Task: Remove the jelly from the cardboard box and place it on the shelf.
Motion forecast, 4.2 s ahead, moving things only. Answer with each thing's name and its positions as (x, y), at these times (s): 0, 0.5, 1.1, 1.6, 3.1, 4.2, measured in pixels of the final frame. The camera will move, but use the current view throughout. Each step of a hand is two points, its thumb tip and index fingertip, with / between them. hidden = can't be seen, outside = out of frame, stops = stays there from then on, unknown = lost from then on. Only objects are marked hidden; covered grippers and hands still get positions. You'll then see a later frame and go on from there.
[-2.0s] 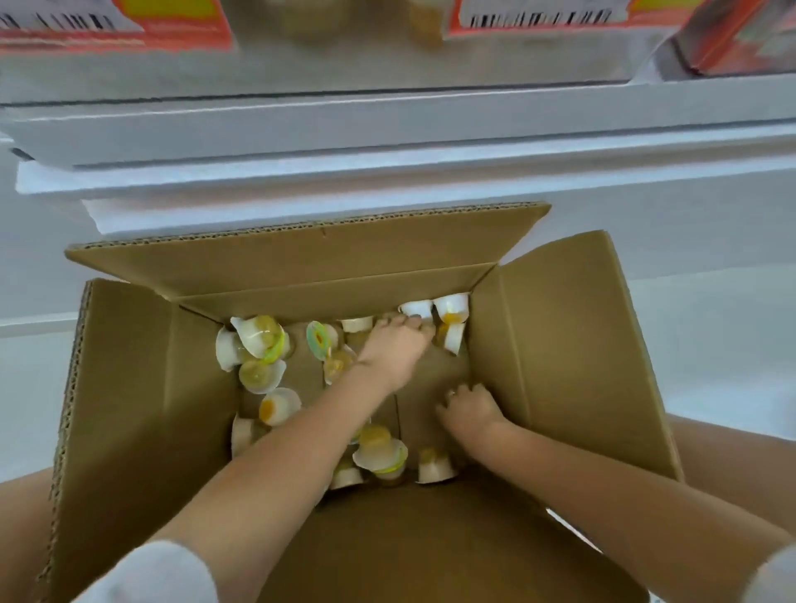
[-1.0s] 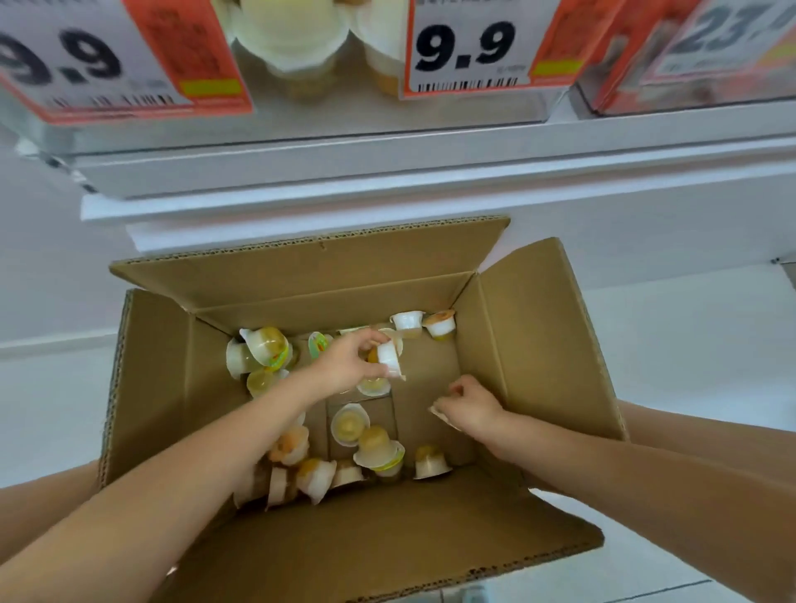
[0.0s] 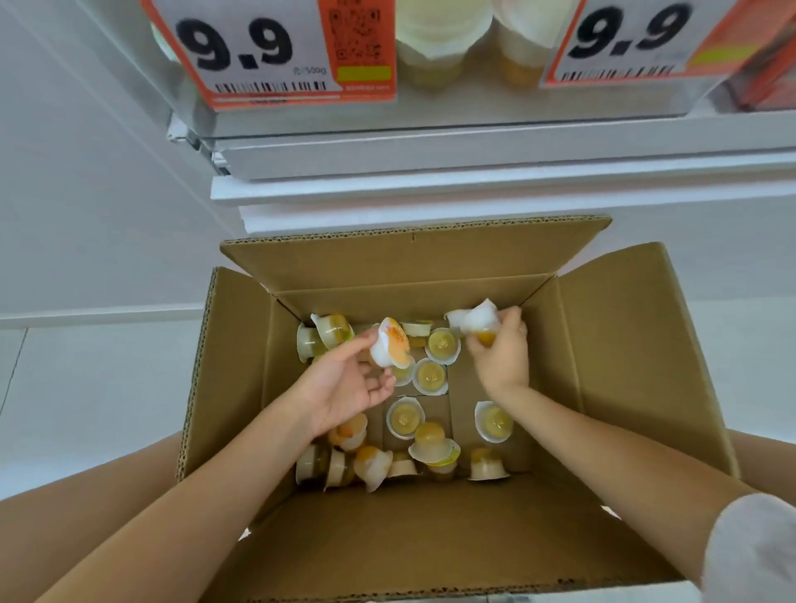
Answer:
white and orange jelly cup: (391, 344) (446, 288) hidden hidden hidden hidden
white and orange jelly cup: (483, 322) (563, 219) (669, 93) outside outside outside
yellow jelly cup with green lid: (405, 418) (405, 418) (405, 418) (405, 418) (405, 418) (411, 345)
yellow jelly cup with green lid: (432, 443) (432, 443) (432, 443) (432, 443) (432, 443) (455, 334)
left hand: (380, 335)/(394, 338) (450, 157)/(539, 250) unknown
right hand: (471, 331)/(490, 318) (514, 239)/(481, 141) (555, 234)/outside outside (504, 373)/(477, 356) (447, 309)/(434, 322)

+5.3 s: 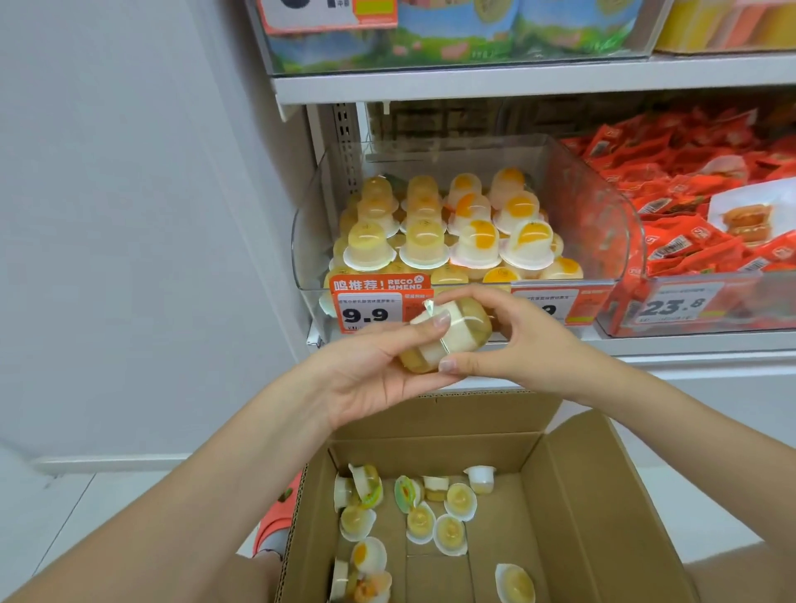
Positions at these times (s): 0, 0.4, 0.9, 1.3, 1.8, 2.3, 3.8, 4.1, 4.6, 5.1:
yellow jelly cup with green lid: (424, 349) (382, 195) hidden hidden hidden hidden hidden hidden hidden hidden
yellow jelly cup with green lid: (460, 326) (427, 177) (398, 173) stops
yellow jelly cup with green lid: (420, 522) (420, 522) (420, 522) (420, 522) (420, 522) hidden (496, 388) (489, 387) (430, 279) hidden
yellow jelly cup with green lid: (450, 535) (450, 535) (450, 535) (450, 535) (450, 535) (448, 530) (524, 357) (520, 356) (474, 261) (399, 189)
left hand: (451, 328)/(470, 328) (388, 300)/(381, 319) (375, 322)/(377, 312) (372, 332)/(375, 321) (403, 494)/(410, 484) (410, 532)/(424, 501) (518, 366)/(538, 359) (511, 345)/(530, 353) (416, 272)/(431, 302) (352, 319)/(350, 323)
right hand: (439, 366)/(428, 305) (393, 206)/(420, 164) (391, 205)/(390, 154) (391, 197)/(391, 145) (488, 516)/(466, 504) (456, 554)/(445, 512) (513, 365)/(491, 330) (498, 410)/(487, 328) (433, 290)/(446, 239) (376, 222)/(412, 167)

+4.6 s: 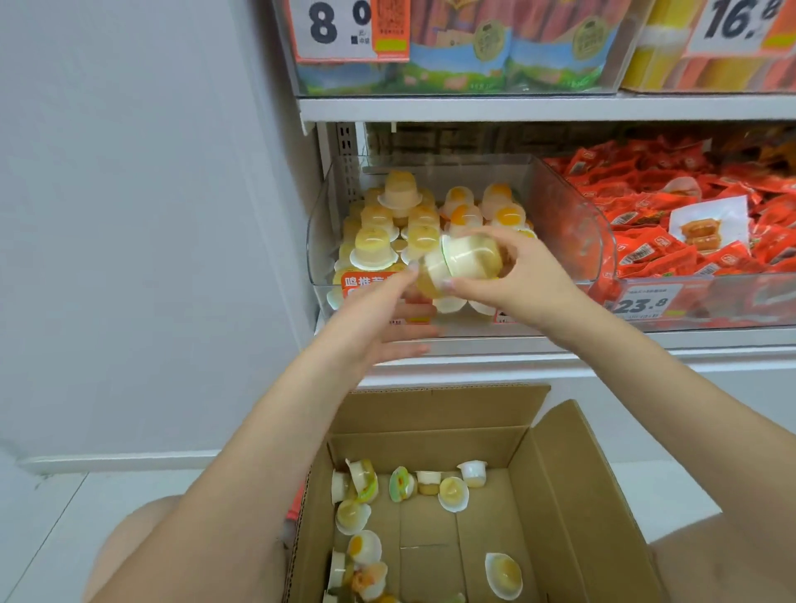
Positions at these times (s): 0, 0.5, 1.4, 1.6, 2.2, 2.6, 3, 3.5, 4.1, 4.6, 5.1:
yellow jelly cup with green lid: (473, 259) (403, 198) (399, 209) stops
white and orange jelly cup: (368, 579) (368, 579) (368, 579) (368, 579) (368, 579) (368, 579) (378, 576) (407, 580) (419, 566) (433, 529) (433, 529)
white and orange jelly cup: outside outside outside outside outside outside outside (463, 529) (478, 556) (419, 576) (419, 576)
left hand: (422, 268)/(434, 295) (360, 313)/(358, 316) (369, 361)/(366, 355) (396, 419)/(395, 414) (393, 508)/(397, 488) (374, 560)/(375, 531) (377, 585)/(383, 555) (372, 597)/(408, 554) (419, 586)/(422, 555) (405, 493)/(401, 462) (433, 467)/(417, 475)
right hand: (437, 284)/(447, 241) (382, 226)/(413, 179) (431, 237)/(427, 197) (460, 379)/(452, 367) (470, 520)/(480, 494) (426, 592)/(424, 565) outside (447, 525)/(462, 534) (466, 526)/(486, 534) (449, 499)/(445, 469) (449, 471)/(451, 474)

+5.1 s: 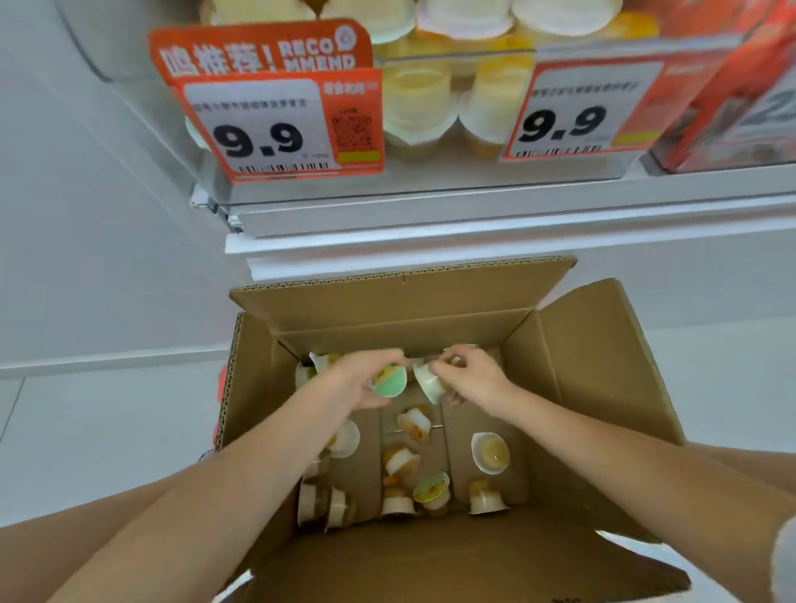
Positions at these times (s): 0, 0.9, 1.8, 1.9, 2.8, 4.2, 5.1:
yellow jelly cup with green lid: (491, 453) (491, 453) (491, 453) (491, 453) (491, 453) (475, 364) (476, 55)
yellow jelly cup with green lid: (389, 379) (420, 203) outside outside hidden hidden hidden
yellow jelly cup with green lid: (432, 379) (499, 143) outside outside outside stops
yellow jelly cup with green lid: (409, 366) (409, 366) (409, 366) (409, 366) (409, 366) (427, 354) (398, 143)
left hand: (410, 363)/(392, 370) (490, 85)/(541, 117) (330, 127)/(311, 131) (313, 115)/(304, 109) (345, 216)/(353, 201) (439, 388)/(414, 349) (434, 9)/(460, 62)
right hand: (430, 365)/(434, 366) (471, 196)/(455, 48) outside outside outside (480, 339)/(466, 360) (438, 153)/(410, 15)

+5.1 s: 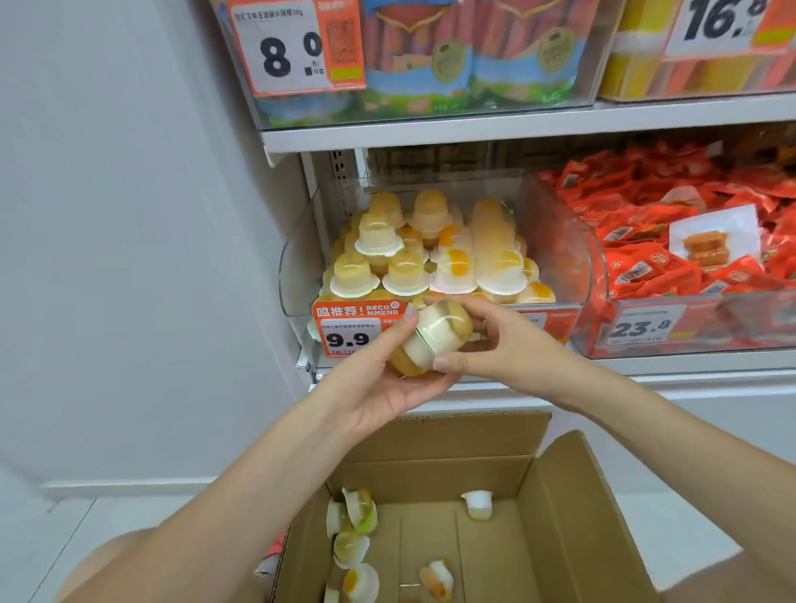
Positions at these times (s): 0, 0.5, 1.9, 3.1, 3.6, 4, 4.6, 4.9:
yellow jelly cup with green lid: (444, 326) (463, 210) hidden (430, 233) stops
yellow jelly cup with green lid: (415, 352) (433, 225) hidden hidden hidden hidden hidden hidden
white and orange jelly cup: (437, 579) (437, 579) (437, 579) (413, 435) (434, 400) (429, 382) (480, 202) hidden
white and orange jelly cup: outside outside outside (445, 410) (466, 376) (466, 360) (493, 182) (474, 202)
left hand: (426, 317)/(441, 322) (393, 313)/(404, 316) (396, 561)/(421, 549) (427, 464)/(413, 415) (477, 416)/(460, 372) (475, 402)/(453, 331) (398, 375)/(402, 355) (404, 368)/(412, 341)
right hand: (430, 359)/(421, 309) (435, 232)/(460, 197) (481, 548)/(463, 521) (438, 404)/(436, 393) (459, 388)/(450, 359) (439, 379)/(437, 342) (468, 205)/(491, 172) (464, 234)/(477, 199)

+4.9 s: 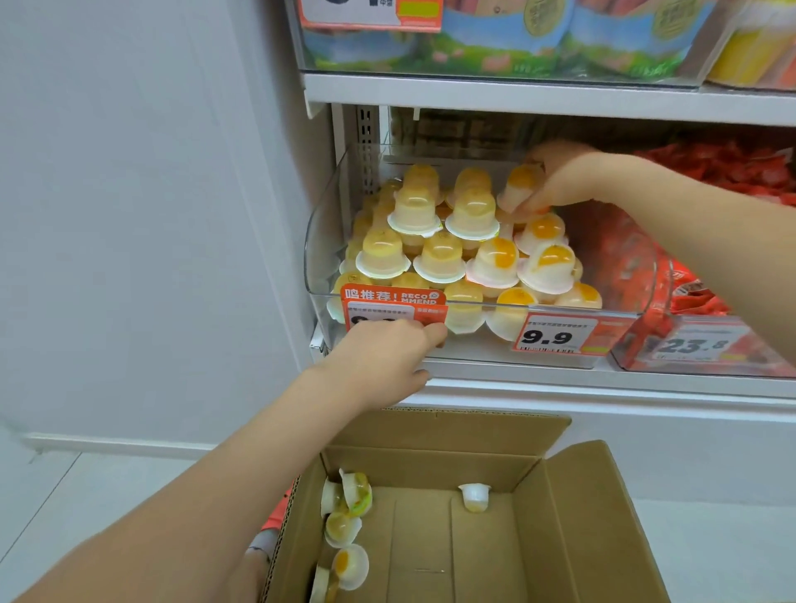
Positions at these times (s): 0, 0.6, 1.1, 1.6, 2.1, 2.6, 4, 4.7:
white and orange jelly cup: (350, 566) (350, 566) (360, 561) (360, 532) (398, 506) (447, 411) hidden hidden
white and orange jelly cup: (474, 496) (474, 496) (474, 496) (472, 491) (446, 489) (482, 394) (530, 216) (537, 220)
left hand: (431, 363)/(441, 334) (381, 471)/(390, 454) (353, 559)/(352, 548) (354, 517)/(362, 527) (393, 490)/(412, 501) (463, 387)/(471, 381) (455, 345)/(462, 347) (427, 407)/(430, 411)
right hand: (506, 222)/(523, 184) (540, 369)/(534, 353) outside/(447, 593) (459, 491)/(491, 492) (447, 503)/(439, 481) (467, 414)/(466, 361) (511, 248)/(532, 183) (535, 311)/(544, 270)

